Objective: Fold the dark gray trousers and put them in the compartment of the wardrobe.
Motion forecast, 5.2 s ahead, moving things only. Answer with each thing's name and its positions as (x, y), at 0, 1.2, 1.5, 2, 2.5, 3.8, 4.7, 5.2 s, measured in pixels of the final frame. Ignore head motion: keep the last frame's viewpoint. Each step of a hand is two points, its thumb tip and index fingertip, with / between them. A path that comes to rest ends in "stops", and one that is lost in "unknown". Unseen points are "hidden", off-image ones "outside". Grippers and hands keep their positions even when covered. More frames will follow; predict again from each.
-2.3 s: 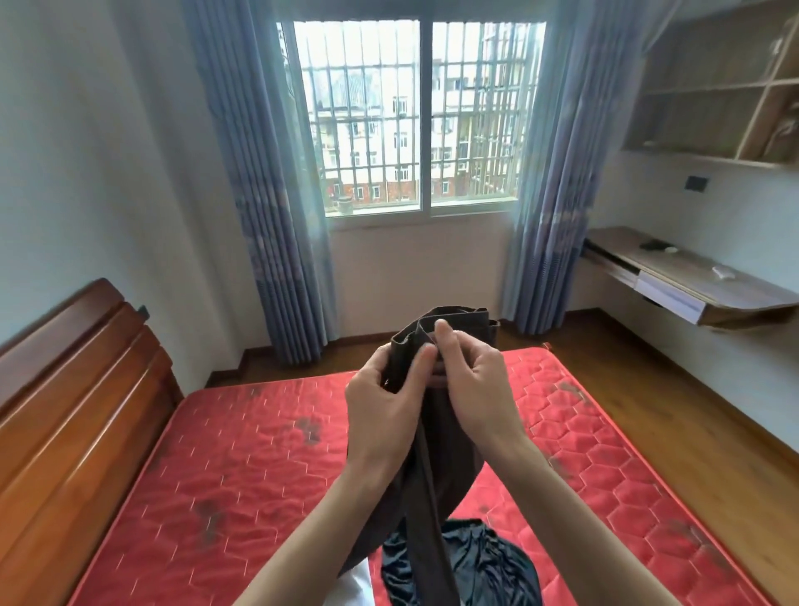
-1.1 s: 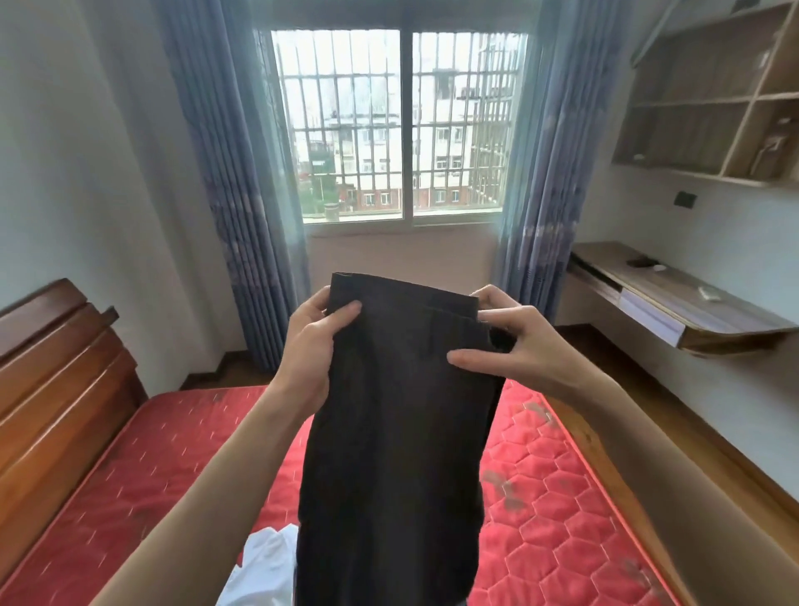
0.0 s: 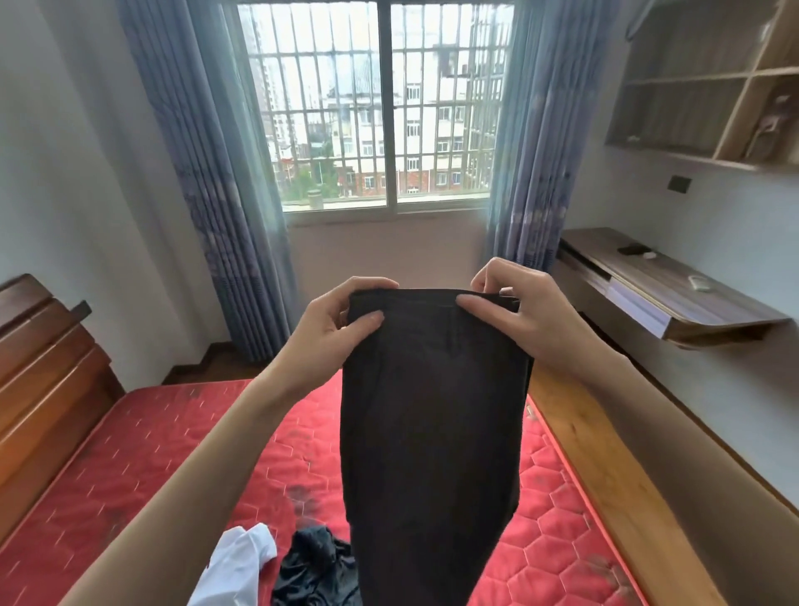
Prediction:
dark gray trousers: (432, 450) (483, 436) (447, 348) (446, 329) (455, 486) (465, 588) (453, 539) (452, 527)
left hand: (384, 317)/(397, 290) (437, 358)/(445, 344) (418, 232)/(418, 231) (412, 297)/(425, 283) (439, 590)/(448, 577) outside (432, 514)/(416, 494) (437, 471)/(421, 457)
right hand: (462, 299)/(490, 308) (493, 342)/(490, 337) (461, 225)/(464, 225) (481, 292)/(482, 287) outside/(511, 588) outside (461, 504)/(475, 492) (450, 452)/(450, 457)

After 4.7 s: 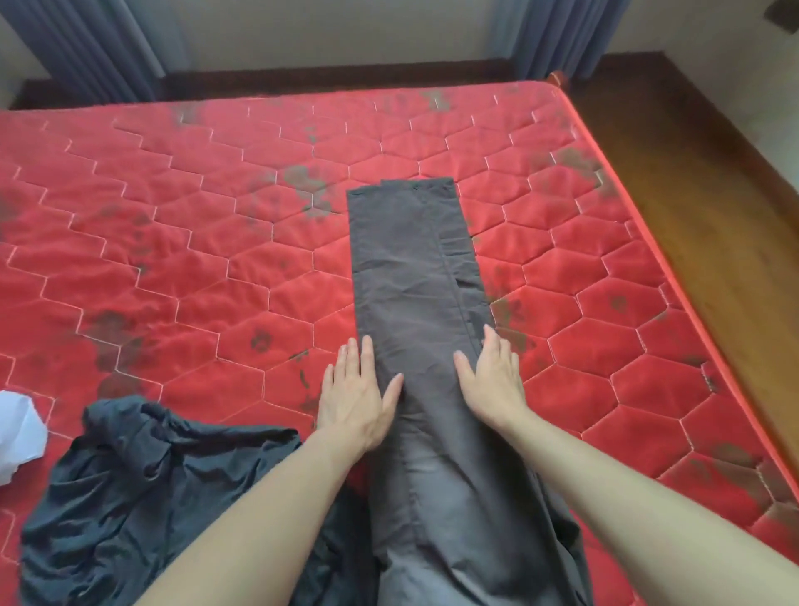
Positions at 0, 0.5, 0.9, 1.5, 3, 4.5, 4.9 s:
dark gray trousers: (437, 419) (435, 386) (435, 360) (447, 393) (463, 525) (470, 546) (469, 529)
left hand: (395, 372)/(362, 333) (410, 288)/(378, 261) (372, 253)/(374, 243) (404, 294)/(385, 260) outside outside outside
right hand: (459, 354)/(488, 329) (441, 252)/(439, 262) (455, 237)/(460, 237) (473, 292)/(488, 260) outside outside outside

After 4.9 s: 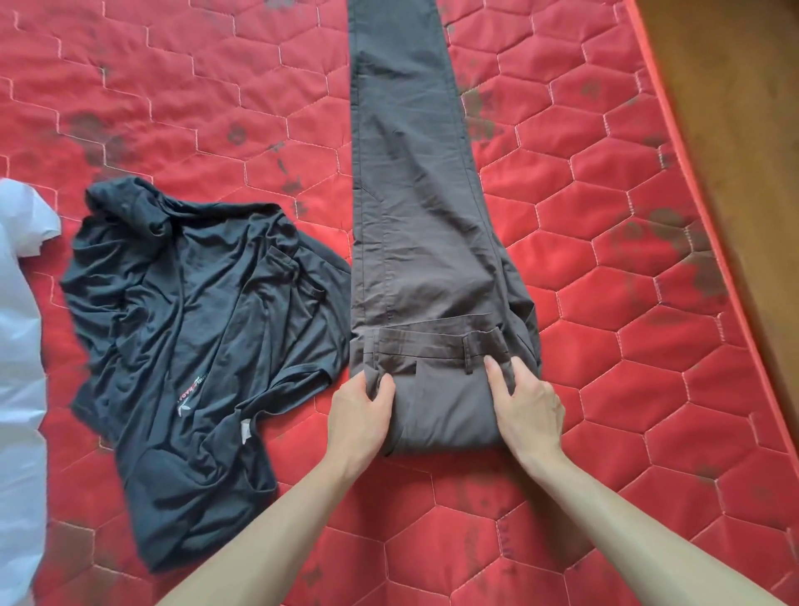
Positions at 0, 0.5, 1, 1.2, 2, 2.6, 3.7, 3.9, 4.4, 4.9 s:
dark gray trousers: (427, 262) (427, 261) (429, 253) (429, 250) (425, 263) (421, 249) (421, 243) (420, 242) (417, 242) (428, 262)
left hand: (384, 377)/(371, 403) (382, 365)/(369, 349) (434, 454)/(435, 368) (406, 457)/(427, 384) (395, 388)/(394, 389) (387, 348)/(382, 336) (414, 360)/(409, 310) (422, 372)/(412, 314) (387, 387)/(409, 326) (407, 368)/(415, 362)
right hand: (490, 361)/(512, 387) (503, 355)/(523, 355) (460, 391)/(467, 332) (487, 442)/(485, 372) (535, 386)/(531, 375) (499, 309)/(509, 312) (447, 353)/(453, 300) (446, 360)/(454, 303) (498, 401)/(466, 328) (524, 375)/(533, 357)

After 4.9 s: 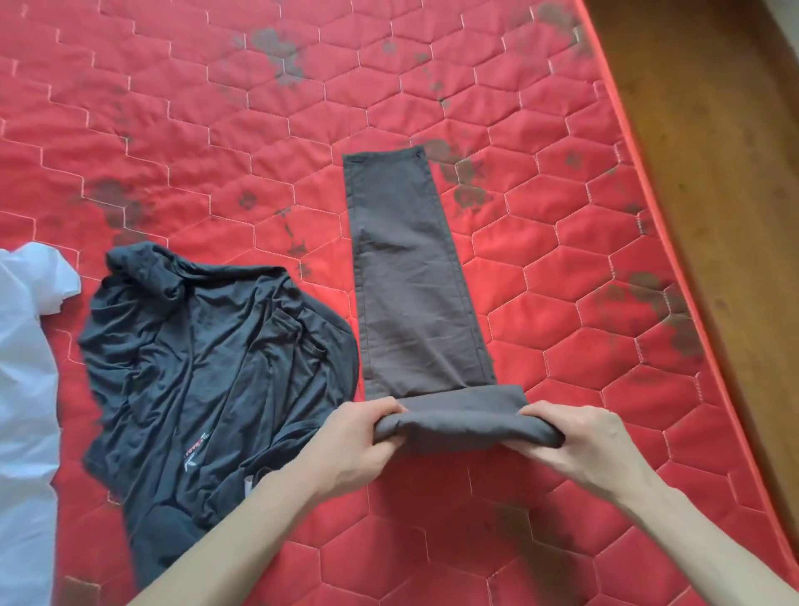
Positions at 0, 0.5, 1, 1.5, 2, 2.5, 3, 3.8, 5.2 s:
dark gray trousers: (422, 331) (420, 348) (416, 341) (413, 340) (414, 336) (426, 364) (414, 363) (416, 361) (408, 328)
left hand: (402, 435)/(409, 428) (375, 384)/(366, 363) (368, 366)/(339, 347) (396, 449)/(390, 370) (383, 437)/(391, 389) (371, 364)/(366, 362) (379, 373)/(334, 361) (394, 406)/(388, 355) (377, 337)/(343, 338)
right hand: (510, 442)/(520, 423) (504, 351)/(492, 357) (479, 358)/(493, 324) (437, 411)/(467, 349) (492, 428)/(465, 375) (494, 376)/(505, 369) (466, 345)/(491, 324) (443, 410)/(453, 353) (463, 310)/(484, 288)

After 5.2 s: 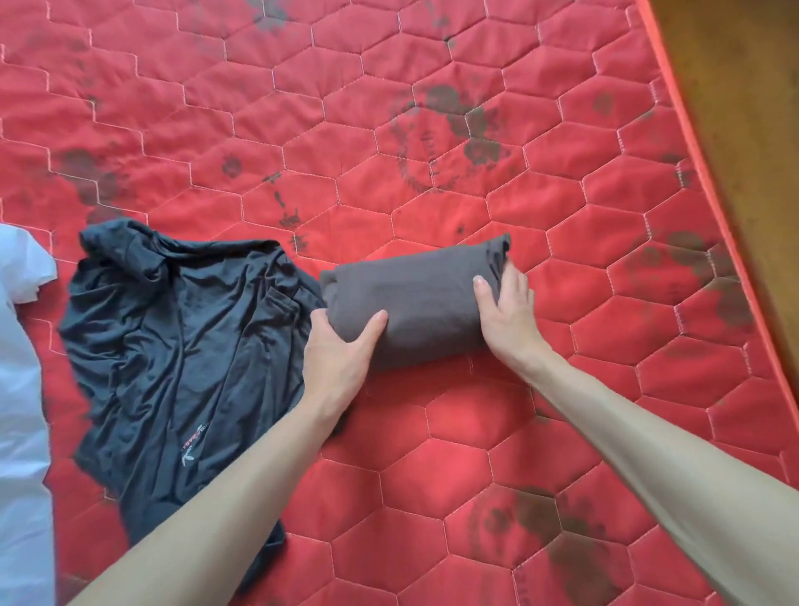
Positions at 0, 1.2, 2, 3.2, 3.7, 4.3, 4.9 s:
dark gray trousers: (418, 304) (396, 297) hidden hidden hidden hidden hidden
left hand: (383, 315)/(346, 317) (367, 336)/(336, 308) unknown
right hand: (480, 281)/(502, 256) (498, 252)/(497, 218) unknown

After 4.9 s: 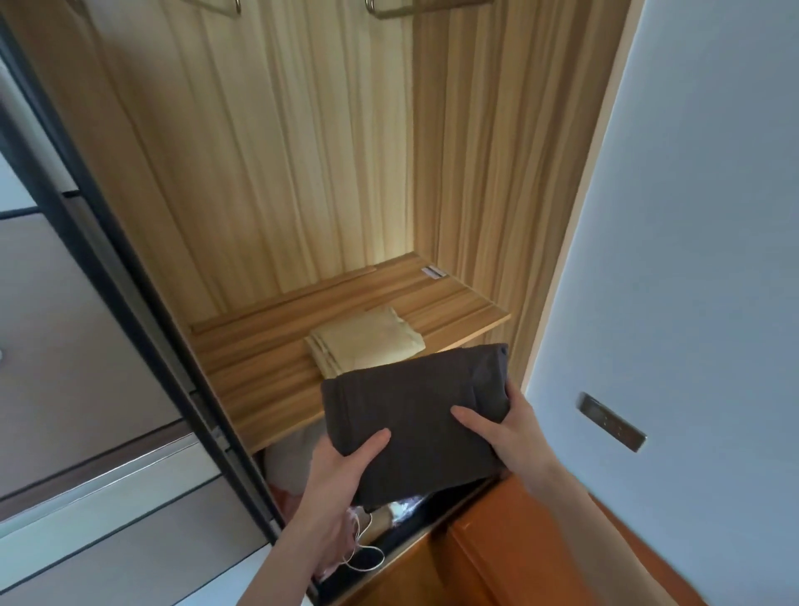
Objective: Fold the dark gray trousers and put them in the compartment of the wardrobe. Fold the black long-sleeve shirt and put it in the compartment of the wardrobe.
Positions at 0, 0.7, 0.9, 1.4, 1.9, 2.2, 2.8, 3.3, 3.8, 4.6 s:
dark gray trousers: (418, 422) (376, 338) (369, 325) (363, 335) (364, 335) (365, 339) (353, 344) (353, 344) (353, 344) hidden
left hand: (391, 435)/(369, 416) (353, 338)/(330, 327) (349, 325)/(325, 319) (340, 331)/(325, 334) (347, 331)/(325, 321) (352, 334)/(336, 324) (339, 326)/(319, 320) (276, 415)/(238, 401) outside unknown
right hand: (454, 411)/(475, 373) (406, 309)/(413, 300) (394, 296)/(402, 289) (381, 307)/(391, 300) (375, 313)/(377, 290) (375, 321)/(376, 305) (370, 316)/(373, 299) (301, 386)/(296, 350) outside unknown

